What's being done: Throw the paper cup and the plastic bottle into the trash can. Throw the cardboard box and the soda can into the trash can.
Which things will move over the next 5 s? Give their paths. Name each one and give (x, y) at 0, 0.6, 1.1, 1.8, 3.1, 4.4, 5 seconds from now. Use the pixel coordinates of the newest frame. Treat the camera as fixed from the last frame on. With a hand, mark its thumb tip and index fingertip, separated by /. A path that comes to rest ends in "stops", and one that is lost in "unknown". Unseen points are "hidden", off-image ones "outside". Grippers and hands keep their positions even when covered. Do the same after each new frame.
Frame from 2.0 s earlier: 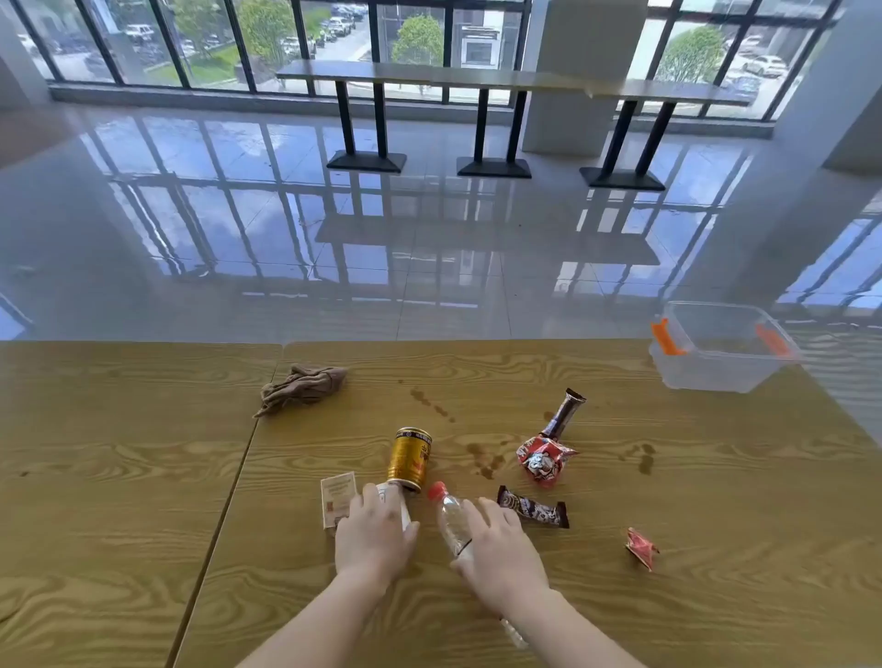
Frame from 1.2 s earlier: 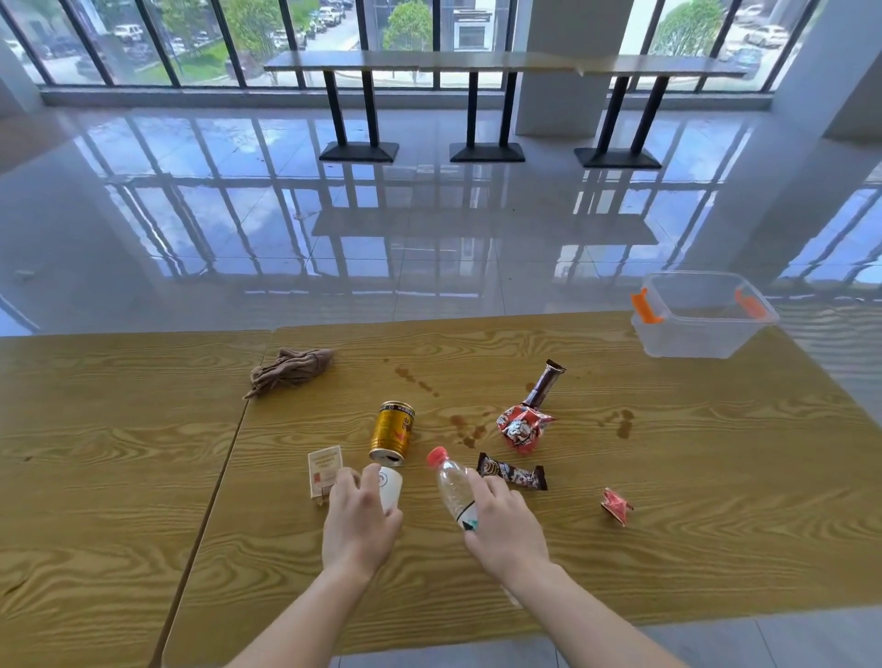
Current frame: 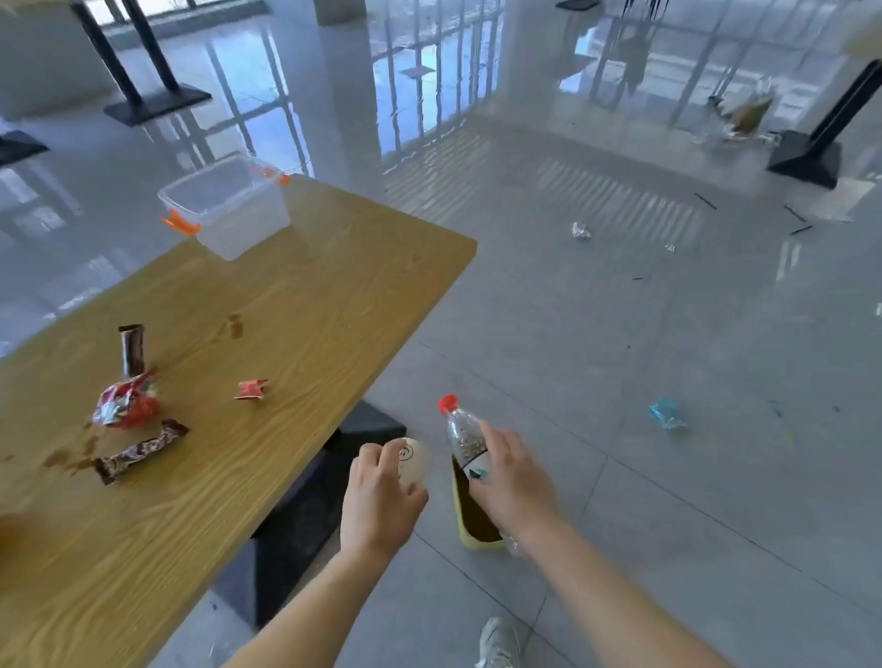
white paper cup: (409, 463) (468, 478) (471, 489) (472, 473) stops
plastic bottle with red cap: (473, 453) (515, 489) (496, 503) (485, 505) stops
left hand: (418, 483)/(407, 444) (490, 464)/(477, 443) (483, 475)/(481, 460) (488, 483)/(482, 454) (451, 423)/(426, 378) outside outside
right hand: (473, 478)/(483, 421) (516, 473)/(529, 445) (498, 484)/(513, 464) (497, 477)/(508, 454) (473, 420)/(482, 377) outside outside

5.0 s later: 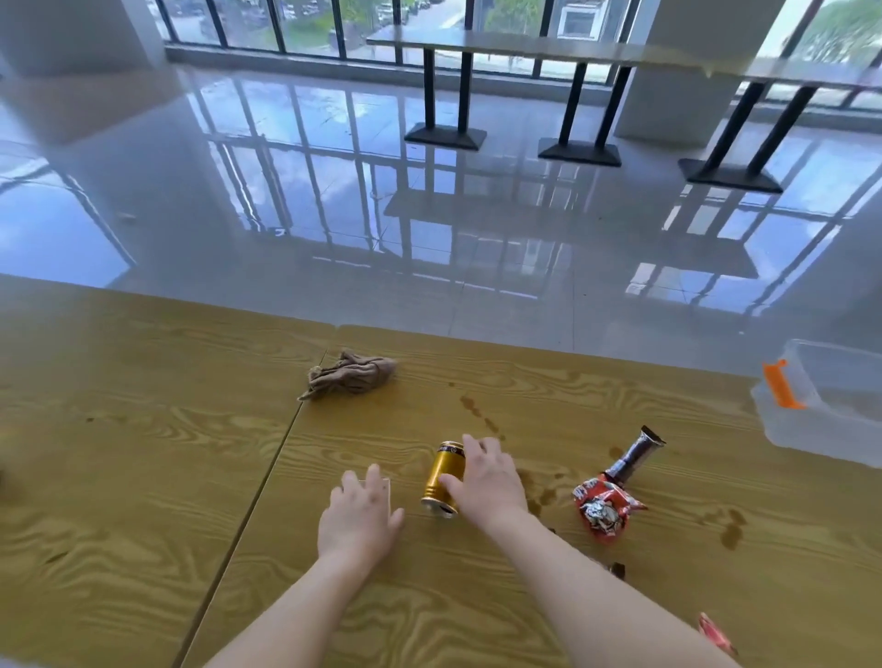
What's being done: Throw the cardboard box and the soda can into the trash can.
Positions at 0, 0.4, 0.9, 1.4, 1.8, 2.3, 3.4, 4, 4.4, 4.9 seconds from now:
small cardboard box: (384, 496) (387, 496) (389, 468) (449, 498) (600, 638) outside outside outside hidden hidden
gold soda can: (444, 478) (439, 477) (457, 483) (512, 545) outside outside outside outside outside outside
left hand: (403, 503)/(372, 461) (390, 511)/(381, 473) (385, 487)/(385, 449) (435, 523)/(449, 482) outside/(604, 617) outside outside outside outside outside
right hand: (442, 472)/(466, 435) (425, 469)/(450, 442) (444, 488)/(467, 438) (496, 557)/(528, 511) outside outside outside outside outside outside

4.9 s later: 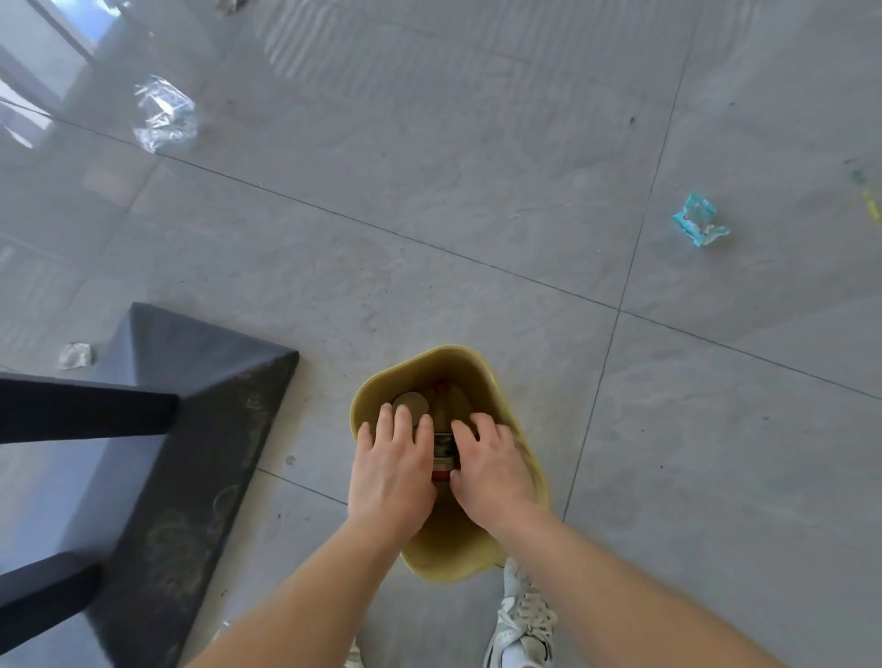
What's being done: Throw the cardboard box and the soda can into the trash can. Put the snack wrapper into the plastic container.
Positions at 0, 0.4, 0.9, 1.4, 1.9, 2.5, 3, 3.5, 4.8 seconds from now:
left hand: (435, 462)/(428, 409) (402, 502)/(380, 412) unknown
right hand: (453, 457)/(456, 414) (467, 497)/(468, 419) unknown

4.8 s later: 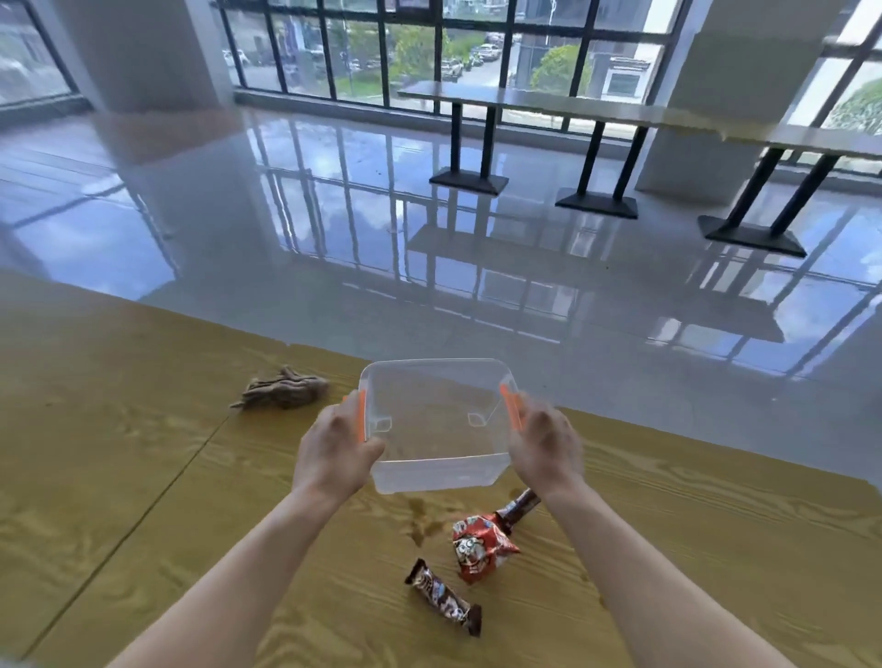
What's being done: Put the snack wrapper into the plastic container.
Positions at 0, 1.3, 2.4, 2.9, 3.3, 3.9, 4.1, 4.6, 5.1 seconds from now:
clear plastic container with orange latches: (438, 424) (281, 498) stops
dark patterned snack bar wrapper: (444, 596) (444, 596) (459, 610) (436, 591) (412, 515) (269, 472) (268, 472) (280, 489) (276, 499)
crumpled red and silver wrapper: (481, 545) (481, 545) (472, 556) (467, 547) (455, 494) (316, 479) (304, 484) (311, 489) (320, 492)
left hand: (376, 437)/(372, 403) (246, 530)/(237, 477) (430, 597)/(441, 590) (388, 632)/(398, 626) (373, 531)/(379, 534) (237, 496)/(245, 487) (232, 508)/(233, 506) (257, 509)/(243, 504) (300, 502)/(297, 483)
right hand: (515, 412)/(513, 393) (379, 486)/(391, 452) (479, 563)/(459, 511) (481, 558)/(457, 521) (461, 514)/(442, 471) (317, 494)/(299, 453) (297, 492)/(287, 461) (302, 489)/(292, 461) (339, 480)/(334, 454)

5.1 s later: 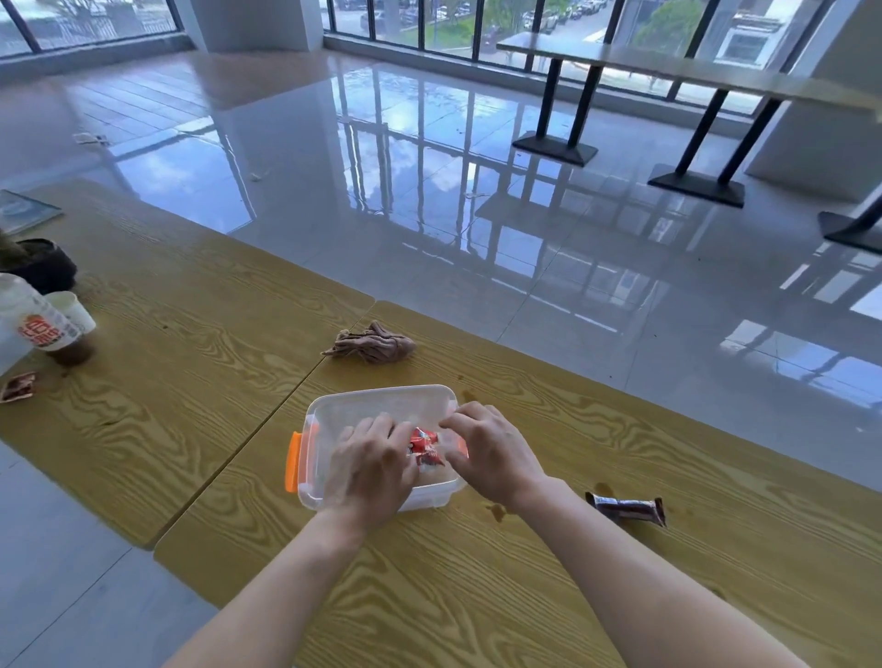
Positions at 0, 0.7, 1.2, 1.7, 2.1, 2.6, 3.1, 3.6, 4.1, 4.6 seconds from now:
long brown and silver wrapper: (626, 508) (601, 510) (609, 508) (598, 506) (606, 496) (571, 448) (467, 403) (391, 431) (348, 451) (348, 451)
small red wrapper: outside outside (613, 656) (587, 613) (568, 559) (508, 482) (386, 445) (365, 449) (356, 479) (356, 479)
left hand: (408, 462)/(405, 442) (597, 647)/(618, 618) outside (577, 606)/(579, 607) (557, 558)/(568, 538) (504, 492)/(510, 462) (389, 454)/(390, 429) (358, 453)/(365, 438) (330, 463)/(329, 424) (313, 456)/(307, 427)
right hand: (446, 447)/(440, 420) (610, 524)/(604, 499) (648, 535)/(634, 504) (641, 523)/(616, 505) (642, 507)/(628, 506) (600, 462)/(580, 446) (487, 412)/(474, 400) (422, 434)/(415, 437) (433, 427)/(423, 408) (446, 428)/(448, 414)

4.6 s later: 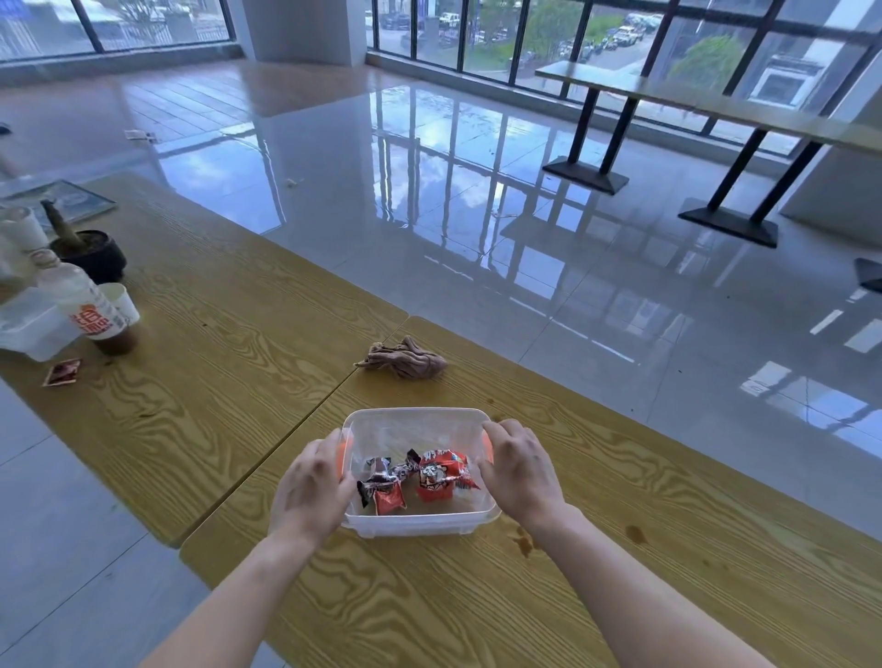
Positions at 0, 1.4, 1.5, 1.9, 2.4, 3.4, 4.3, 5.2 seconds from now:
clear plastic container with orange latches: (418, 471) (544, 482) (569, 488) (696, 526) (873, 593) outside stops
left hand: (347, 470)/(343, 441) (475, 460)/(483, 434) (503, 464)/(509, 439) (625, 482)/(630, 459) (804, 535)/(808, 520) outside outside (659, 487)/(638, 420)
right hand: (482, 454)/(485, 440) (629, 479)/(637, 486) (662, 493)/(668, 501) (820, 567)/(828, 576) outside outside outside (789, 518)/(816, 480)

